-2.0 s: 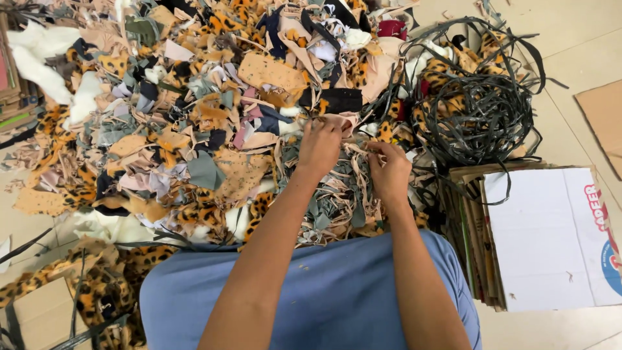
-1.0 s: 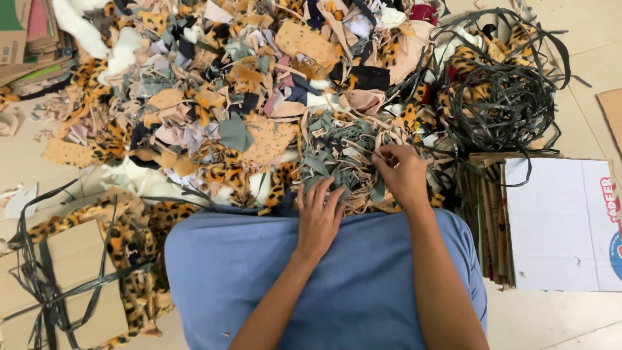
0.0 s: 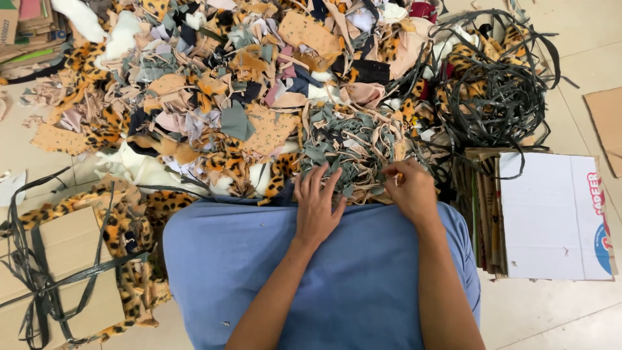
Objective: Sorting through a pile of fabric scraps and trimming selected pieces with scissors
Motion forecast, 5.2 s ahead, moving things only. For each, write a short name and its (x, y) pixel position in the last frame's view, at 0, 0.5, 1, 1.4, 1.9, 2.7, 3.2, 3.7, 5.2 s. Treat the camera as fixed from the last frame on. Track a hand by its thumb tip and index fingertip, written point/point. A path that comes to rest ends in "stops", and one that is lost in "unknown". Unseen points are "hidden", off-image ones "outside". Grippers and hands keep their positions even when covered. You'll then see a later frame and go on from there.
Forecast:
left hand: (343, 195)/(341, 171) (346, 197)/(343, 175) (348, 198)/(343, 177) (347, 196)/(343, 177) (350, 197)/(344, 169) (330, 188)/(314, 163) (316, 196)/(317, 186) (326, 202)/(322, 199) (252, 169)/(239, 150)
right hand: (390, 181)/(383, 171) (358, 178)/(356, 166) (386, 181)/(382, 176) (380, 184)/(376, 179) (361, 159)/(363, 154) (383, 175)/(379, 167) (362, 189)/(358, 186) (349, 204)/(348, 197) (260, 160)/(259, 144)

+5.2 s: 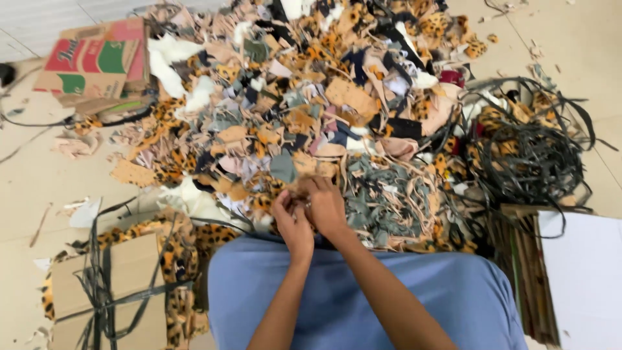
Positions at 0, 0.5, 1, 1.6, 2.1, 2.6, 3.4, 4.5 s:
wide leopard-print fur piece: (311, 171) (300, 176) (283, 198) (310, 201) (357, 212) (374, 216) (369, 169) (366, 163)
pale pink fabric piece: hidden (314, 182) (305, 203) hidden hidden hidden (302, 210) (302, 210)
left hand: (295, 207)/(285, 189) (292, 185)/(289, 183) (268, 188)/(275, 189) (289, 194)/(299, 185) (363, 214)/(342, 173) (346, 205)/(344, 201) (347, 151)/(343, 143) (361, 175)/(360, 157)
right hand: (301, 199)/(302, 185) (318, 167)/(314, 163) (309, 193)/(308, 180) (325, 189)/(322, 166) (351, 221)/(356, 201) (394, 216)/(393, 213) (393, 164)/(401, 159) (378, 175)/(371, 163)

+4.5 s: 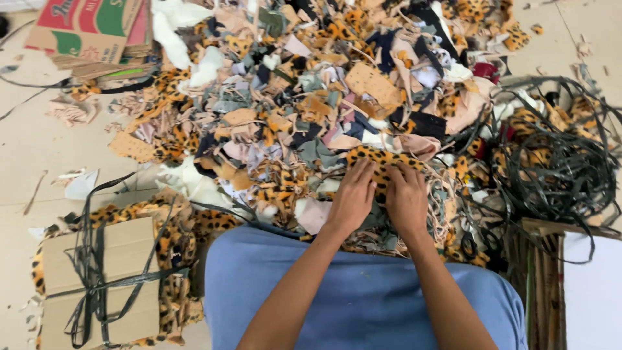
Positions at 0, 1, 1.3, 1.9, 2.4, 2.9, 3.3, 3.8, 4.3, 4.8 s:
irregular leopard-print fur piece: hidden hidden (266, 61) (303, 112) (387, 207) (380, 206) (378, 204) (377, 205) (379, 206) (371, 206)
left hand: (377, 181)/(378, 160) (275, 136)/(268, 120) (267, 130)/(263, 114) (263, 107)/(286, 123) (370, 206)/(364, 198) (352, 203)/(350, 199) (349, 205)/(347, 199) (348, 202)/(347, 198) (368, 207)/(370, 195) (357, 198)/(358, 186)
right hand: (395, 181)/(389, 167) (283, 86)/(281, 82) (271, 62)/(273, 62) (323, 86)/(322, 73) (414, 210)/(416, 202) (408, 212)/(412, 205) (409, 206)/(413, 199) (405, 197)/(407, 188) (392, 211)/(394, 194) (385, 188)/(385, 176)

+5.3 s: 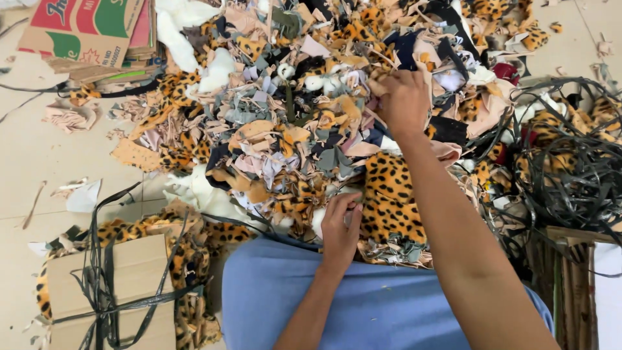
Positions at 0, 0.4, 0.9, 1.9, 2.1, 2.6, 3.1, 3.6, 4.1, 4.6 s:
long leopard-print fur piece: (391, 87) (405, 114) (431, 242) (446, 222) (446, 215) (442, 211) (443, 212) stops
left hand: (359, 206)/(363, 193) (362, 195)/(366, 186) (402, 216)/(407, 211) (433, 253)/(403, 235) (437, 254)/(404, 233) (434, 250)/(418, 235) (424, 243)/(410, 230) (417, 239)/(406, 228) (410, 247)/(397, 241) (416, 256)/(399, 248)
right hand: (387, 94)/(384, 87) (426, 100)/(416, 105) (421, 239)/(411, 236) (476, 192)/(482, 187) (464, 179)/(467, 173) (463, 181)/(469, 178) (455, 208)/(451, 200) (437, 243)/(436, 224) (440, 240)/(438, 237) (448, 244)/(441, 243)

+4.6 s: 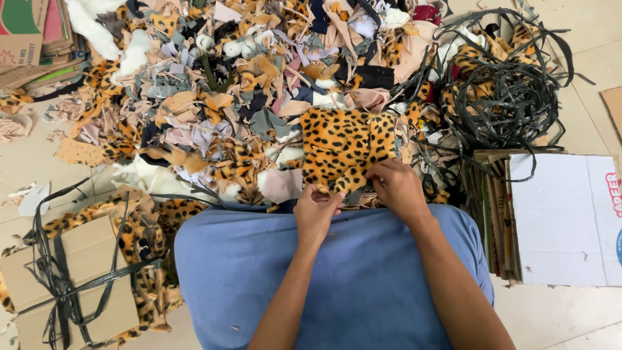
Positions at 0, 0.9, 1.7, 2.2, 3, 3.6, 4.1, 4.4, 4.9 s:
small leopard-print fur strip: (180, 102) (180, 102) (180, 102) (180, 102) (190, 95) (254, 111) (268, 126) (273, 132) (264, 142)
left hand: (343, 193)/(331, 191) (328, 199)/(322, 194) (275, 153)/(271, 151) (262, 140)/(263, 139) (190, 116)/(184, 110) (241, 112)/(243, 114) (231, 129)/(236, 129) (230, 142)/(237, 143) (257, 149)/(251, 151)
right hand: (375, 180)/(368, 179) (348, 186)/(348, 182) (300, 120)/(291, 114) (256, 74)/(263, 68) (208, 93)/(209, 93) (265, 108)/(265, 102) (290, 114)/(290, 117) (299, 110)/(291, 110) (275, 134)/(272, 128)

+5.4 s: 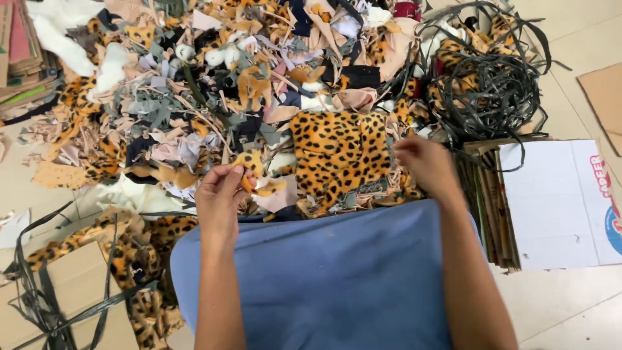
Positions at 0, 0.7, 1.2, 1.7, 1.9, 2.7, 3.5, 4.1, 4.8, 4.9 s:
small leopard-print fur strip: (253, 172) (292, 176) (328, 175) (335, 198) (333, 202) (273, 160) (344, 184) (364, 188) stops
black-handled scissors: hidden hidden (447, 195) (373, 216) (374, 213) (430, 176) hidden hidden hidden hidden
left hand: (239, 169)/(239, 168) (293, 180)/(287, 173) (324, 192)/(326, 170) (339, 212)/(340, 177) (336, 216)/(339, 178) (292, 197)/(282, 167) (349, 197)/(332, 187) (351, 203)/(346, 197) (348, 200)/(346, 192) (352, 200)/(346, 192)
right hand: (396, 156)/(393, 149) (421, 177)/(448, 186) (463, 209)/(427, 200) (369, 246)/(375, 233) (372, 236)/(385, 226) (428, 183)/(442, 187) (365, 160)/(343, 172) (385, 183)/(380, 171) (390, 183)/(393, 177) (393, 183)/(393, 177)

